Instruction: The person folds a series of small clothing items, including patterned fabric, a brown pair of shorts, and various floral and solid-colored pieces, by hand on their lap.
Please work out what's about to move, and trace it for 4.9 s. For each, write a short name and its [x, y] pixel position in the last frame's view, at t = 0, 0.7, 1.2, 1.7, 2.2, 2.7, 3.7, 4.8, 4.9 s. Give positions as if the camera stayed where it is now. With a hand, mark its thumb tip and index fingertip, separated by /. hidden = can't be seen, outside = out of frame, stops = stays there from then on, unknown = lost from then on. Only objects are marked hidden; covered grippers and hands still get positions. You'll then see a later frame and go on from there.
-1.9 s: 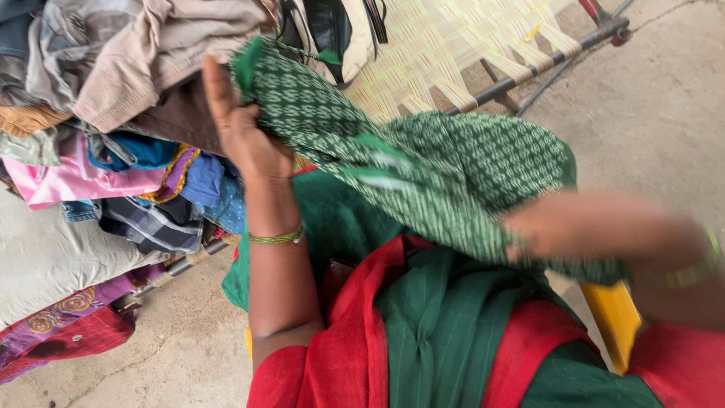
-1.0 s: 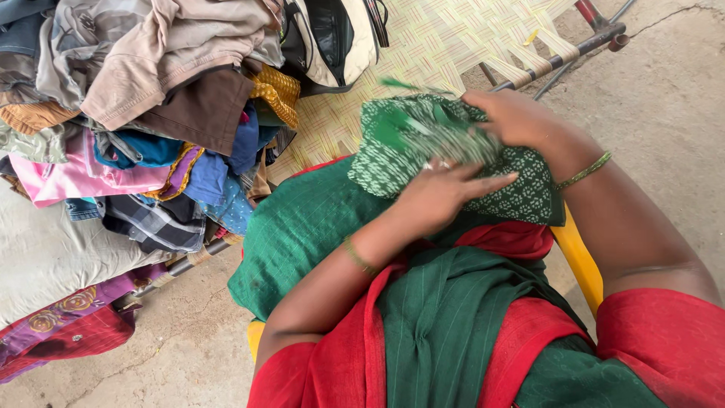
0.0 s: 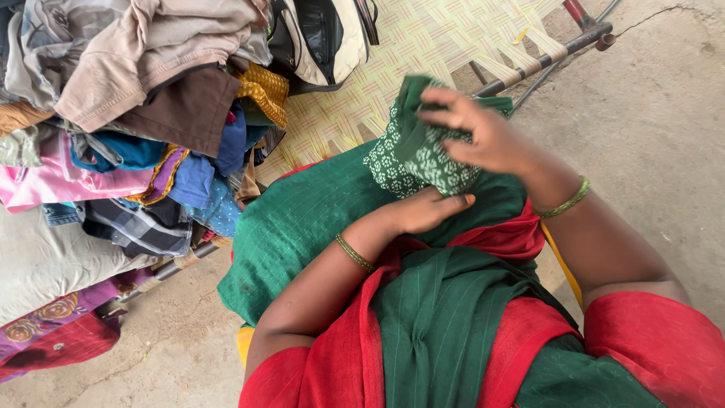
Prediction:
green patterned garment: [428, 147] [434, 144] [337, 76] [421, 78] [452, 24] [450, 32] stops
small beige shorts: [153, 51] [153, 51] [153, 51] [153, 51] [153, 51] [153, 51] [384, 124] [347, 112] [347, 110]
left hand: [467, 201]/[473, 189] [408, 140]/[373, 113] [346, 106]/[322, 93] [411, 136]/[380, 96] [360, 110]/[337, 86] [278, 101]/[243, 92] [317, 97]/[297, 78] [354, 114]/[323, 58] [353, 115]/[329, 60]
right hand: [446, 143]/[433, 95] [399, 186]/[430, 94] [362, 132]/[371, 69] [426, 64]/[419, 53] [452, 75]/[431, 62] [271, 52]/[266, 24] [359, 99]/[347, 81] [344, 102]/[338, 70] [347, 103]/[334, 61]

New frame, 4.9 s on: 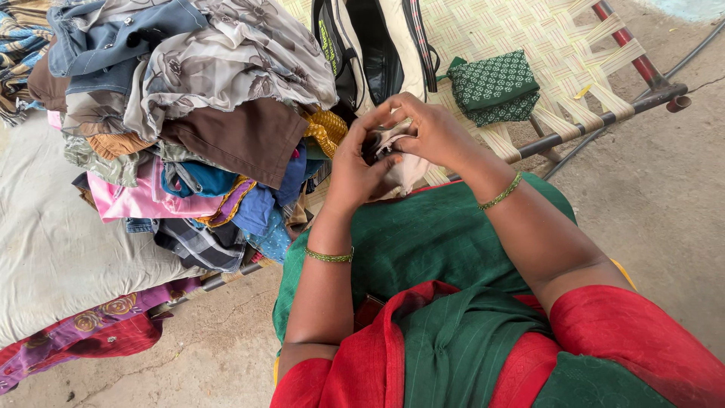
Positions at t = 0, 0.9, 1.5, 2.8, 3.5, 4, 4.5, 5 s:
small beige shorts: [397, 156] [394, 139] [366, 180] [363, 176] [384, 90] [355, 115] [390, 135] [365, 134]
left hand: [400, 158]/[384, 110] [350, 135]/[355, 112] [320, 126]/[309, 120] [353, 131]/[328, 116] [366, 131]/[376, 131] [348, 141]/[357, 131] [371, 142]/[389, 124] [326, 140]/[367, 108]
right hand: [394, 146]/[387, 109] [402, 143]/[405, 117] [373, 132]/[347, 157] [370, 183]/[377, 173] [390, 123]/[387, 72] [370, 144]/[366, 110] [391, 123]/[397, 90] [378, 140]/[380, 110]

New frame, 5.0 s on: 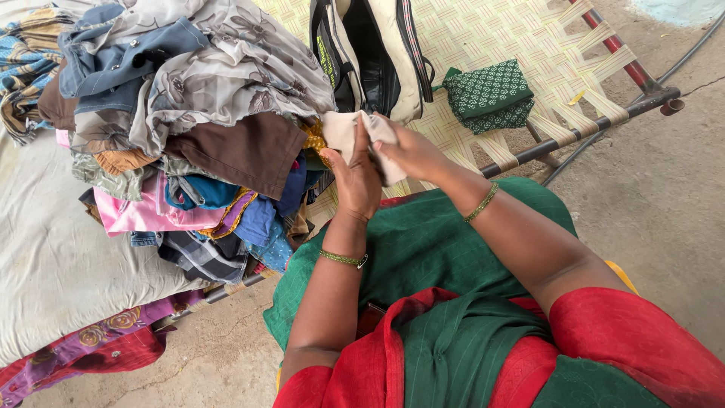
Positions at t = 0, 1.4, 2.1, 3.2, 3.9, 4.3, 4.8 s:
small beige shorts: [362, 142] [502, 70] [490, 83] stops
blue and grey floral dress: [187, 68] [187, 68] [187, 68] [363, 141] [365, 145] [363, 152] [371, 156]
left hand: [324, 149]/[365, 116] [358, 138]/[350, 122] [299, 142]/[289, 135] [333, 133]/[337, 123] [328, 137]/[327, 129] [348, 159]/[323, 136] [353, 160]/[367, 140]
right hand: [376, 147]/[377, 118] [475, 106]/[503, 73] [309, 135]/[298, 114] [370, 173]/[370, 141] [373, 181]/[361, 156] [372, 137]/[361, 127] [379, 149]/[377, 115]

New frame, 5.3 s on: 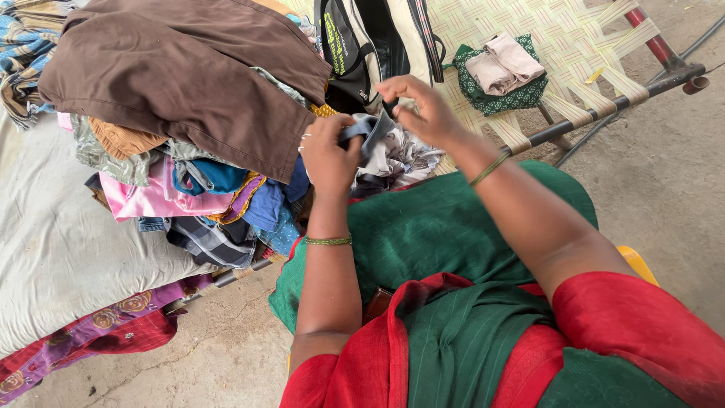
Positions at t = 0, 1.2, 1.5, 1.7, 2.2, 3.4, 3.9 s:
blue and grey floral dress: [383, 145] [371, 119] [359, 145] [360, 143] [406, 136] [397, 133] [396, 126]
left hand: [353, 135]/[347, 125] [325, 122]/[321, 118] [321, 116]/[310, 120] [317, 115]/[306, 118] [371, 133]/[362, 116] [349, 143]/[336, 137] [357, 131]/[340, 125]
right hand: [390, 118]/[389, 106] [399, 123]/[401, 98] [403, 152]/[402, 149] [382, 192]/[379, 170] [406, 96]/[407, 101] [417, 75]/[412, 81] [408, 86]/[416, 89]

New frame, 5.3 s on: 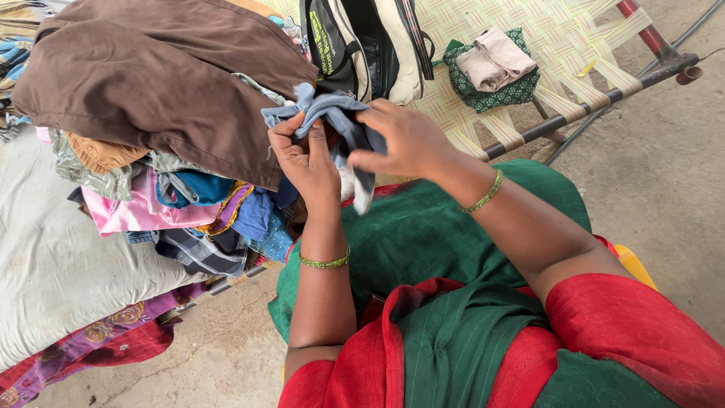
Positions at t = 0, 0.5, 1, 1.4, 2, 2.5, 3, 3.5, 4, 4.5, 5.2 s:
blue and grey floral dress: [340, 130] [369, 88] [376, 107] [388, 122] [334, 123] [321, 126] [261, 130] [284, 132] [283, 142] [242, 148] [450, 135]
left hand: [317, 120]/[305, 117] [355, 130]/[356, 115] [328, 123]/[316, 100] [315, 123]/[304, 122] [281, 121]/[274, 124] [347, 133]/[293, 118] [277, 151]/[224, 136] [288, 154]/[250, 135] [317, 170]/[290, 145] [247, 171]/[191, 143] [400, 161]/[342, 139]
right hand: [364, 151]/[368, 123] [455, 31]/[453, 28] [441, 61]/[443, 46] [430, 137]/[416, 125] [355, 133]/[371, 97] [359, 158]/[347, 130] [333, 212]/[332, 123] [384, 136]/[371, 132] [339, 215]/[334, 204] [333, 228]/[327, 210] [569, 157]/[573, 134]

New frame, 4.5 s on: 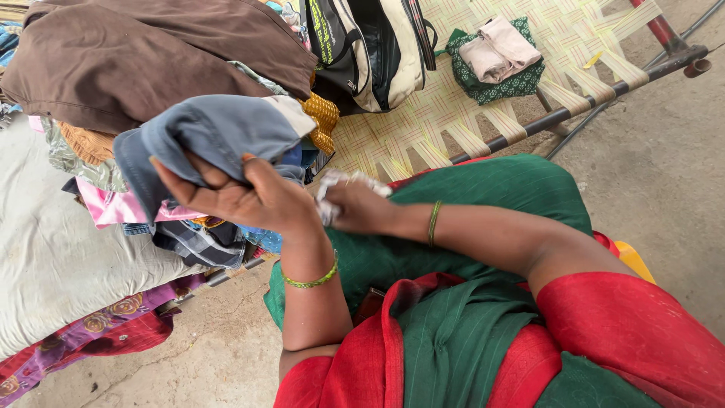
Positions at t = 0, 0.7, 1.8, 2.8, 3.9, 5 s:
blue and grey floral dress: [238, 142] [451, 125] [512, 174] [486, 69] [510, 53] [510, 53]
brown shorts: [153, 66] [153, 66] [153, 66] [153, 66] [153, 66] [260, 97]
left hand: [244, 165]/[185, 137] [400, 152]/[340, 130] [506, 233]/[549, 192] [471, 165]/[439, 111] [272, 132]/[219, 123] [410, 149]/[398, 122]
right hand: [333, 222]/[326, 204] [574, 145]/[577, 121] [568, 222]/[559, 225] [515, 60]/[515, 40] [453, 106]/[439, 75] [394, 131]/[385, 99]

